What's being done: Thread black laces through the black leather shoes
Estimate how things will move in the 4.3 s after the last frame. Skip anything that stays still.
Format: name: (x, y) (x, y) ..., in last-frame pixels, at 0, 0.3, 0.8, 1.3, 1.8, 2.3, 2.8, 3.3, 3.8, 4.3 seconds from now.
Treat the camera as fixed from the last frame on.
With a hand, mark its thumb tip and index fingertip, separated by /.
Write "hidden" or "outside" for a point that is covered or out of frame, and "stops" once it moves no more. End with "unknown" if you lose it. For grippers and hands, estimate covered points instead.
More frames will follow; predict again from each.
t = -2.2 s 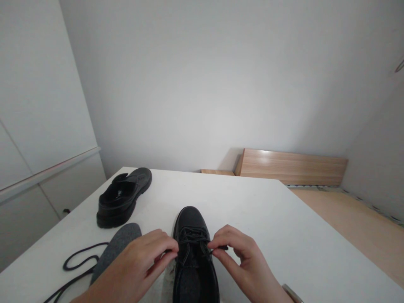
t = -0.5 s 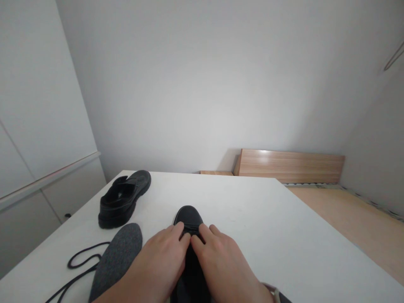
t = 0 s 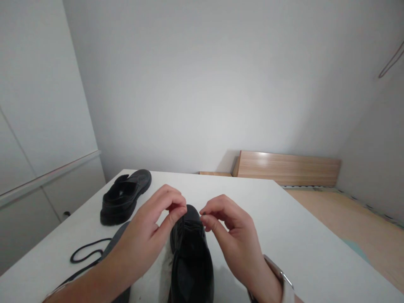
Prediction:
black shoelace: (192, 224) (192, 227) (188, 233) (190, 236) (188, 236) (198, 235) (193, 233) (191, 241) (194, 238) (191, 238)
left hand: (185, 207)/(186, 219) (196, 212)/(194, 225) (194, 241)/(201, 250) (182, 240)/(192, 243) (171, 238)/(176, 252) (196, 231)/(193, 234) (193, 234)/(192, 249) (187, 245)/(192, 249) (183, 240)/(192, 253) (181, 252)/(192, 248)
right hand: (202, 216)/(200, 221) (192, 216)/(194, 219) (198, 211)/(190, 216) (191, 232)/(188, 239) (203, 227)/(200, 235) (211, 236)/(205, 240) (199, 233)/(199, 241) (209, 271)/(202, 276) (195, 234)/(191, 238) (199, 241)/(194, 241)

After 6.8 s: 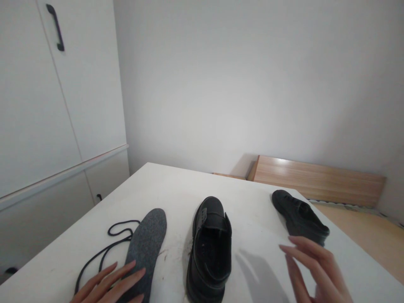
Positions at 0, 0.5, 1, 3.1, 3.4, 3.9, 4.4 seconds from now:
black leather shoe: (210, 247) (210, 247) (210, 247) (221, 259) (221, 258) (221, 260) (206, 263)

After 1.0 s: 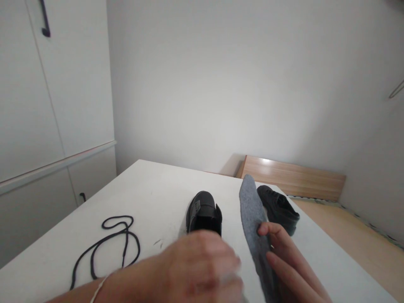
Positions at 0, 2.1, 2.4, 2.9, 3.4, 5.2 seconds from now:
black leather shoe: (204, 216) (211, 243) (211, 242) (212, 245) (199, 248) (202, 234)
black shoelace: (110, 245) (110, 245) (110, 245) (110, 245) (110, 245) (175, 206)
left hand: (215, 250)/(233, 253) (206, 196)/(200, 206) (207, 196)/(200, 206) (208, 196)/(204, 206) (211, 198)/(210, 206) unknown
right hand: (270, 242)/(263, 232) (206, 221)/(203, 226) (213, 226)/(209, 224) (215, 238)/(214, 234) (202, 237)/(205, 236) (212, 263)/(186, 242)

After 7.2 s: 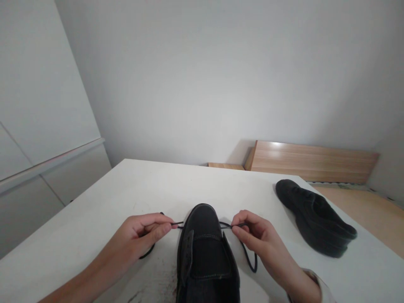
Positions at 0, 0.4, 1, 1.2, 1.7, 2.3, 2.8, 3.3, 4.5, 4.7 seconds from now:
black shoelace: (225, 226) (224, 226) (222, 228) (220, 226) (231, 258) (154, 264) (222, 251) (213, 237) (202, 236) (198, 226)
left hand: (172, 223)/(176, 230) (184, 239)/(188, 244) (184, 236)/(191, 233) (184, 237)/(194, 234) (200, 233)/(201, 237) (194, 237)/(198, 242) (217, 209)/(213, 202) (205, 212)/(205, 198) (184, 227)/(177, 225) (189, 204)/(185, 201)
right hand: (231, 225)/(233, 230) (228, 235)/(236, 242) (229, 244)/(235, 247) (225, 237)/(227, 242) (224, 238)/(211, 234) (225, 233)/(217, 240) (210, 214)/(213, 203) (214, 222)/(201, 217) (227, 240)/(223, 244) (227, 237)/(223, 241)

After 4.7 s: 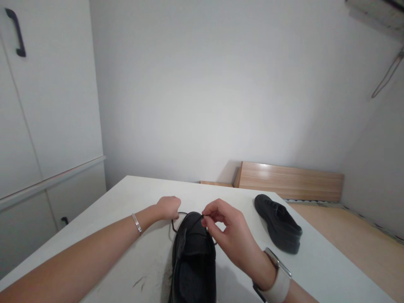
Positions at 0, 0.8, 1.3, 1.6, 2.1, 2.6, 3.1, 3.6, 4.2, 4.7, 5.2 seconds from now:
black leather shoe: (194, 258) (194, 258) (194, 268) (198, 266) (191, 266) (189, 258) stops
black shoelace: (189, 221) (206, 191) (188, 186) (180, 187) (188, 181) (199, 200) (192, 231) (200, 227) (198, 226) (198, 225) (203, 222)
left hand: (183, 213)/(179, 211) (179, 230)/(181, 229) (191, 207)/(197, 225) (205, 242)/(204, 229) (205, 244)/(202, 227) (235, 140)/(221, 151) (130, 144)/(138, 146) (138, 191)/(136, 194) (176, 231)/(178, 239) (175, 230)/(178, 239) (187, 240)/(190, 236)
right hand: (206, 219)/(203, 220) (223, 148)/(222, 143) (210, 107)/(202, 102) (193, 108)/(183, 103) (213, 91)/(213, 83) (225, 105)/(225, 99) (284, 170)/(286, 169) (248, 220)/(244, 216) (209, 233)/(203, 234) (212, 234)/(207, 241) (203, 241)/(198, 237)

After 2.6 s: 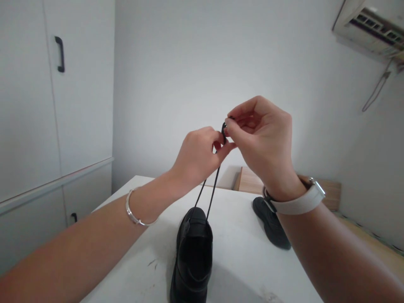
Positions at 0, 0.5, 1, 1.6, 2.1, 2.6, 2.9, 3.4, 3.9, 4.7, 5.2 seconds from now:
black shoelace: (210, 183) (201, 211) (205, 216) (202, 217) (203, 217) (207, 213) (206, 214) (211, 202) (209, 190) (199, 214) (196, 217)
left hand: (235, 144)/(225, 151) (155, 145)/(160, 146) (153, 184)/(151, 187) (184, 220)/(185, 228) (183, 219)/(186, 227) (194, 226)/(196, 225) (188, 227)/(190, 232) (200, 172)/(200, 176) (215, 167)/(216, 169) (157, 182)/(156, 183) (178, 215)/(178, 222)
right hand: (229, 121)/(230, 118) (273, 168)/(275, 168) (245, 213)/(242, 210) (212, 223)/(207, 223) (214, 224)/(211, 229) (207, 228)/(202, 225) (213, 229)/(204, 231) (222, 178)/(218, 182) (214, 167)/(213, 166) (251, 191)/(250, 195) (219, 220)/(217, 226)

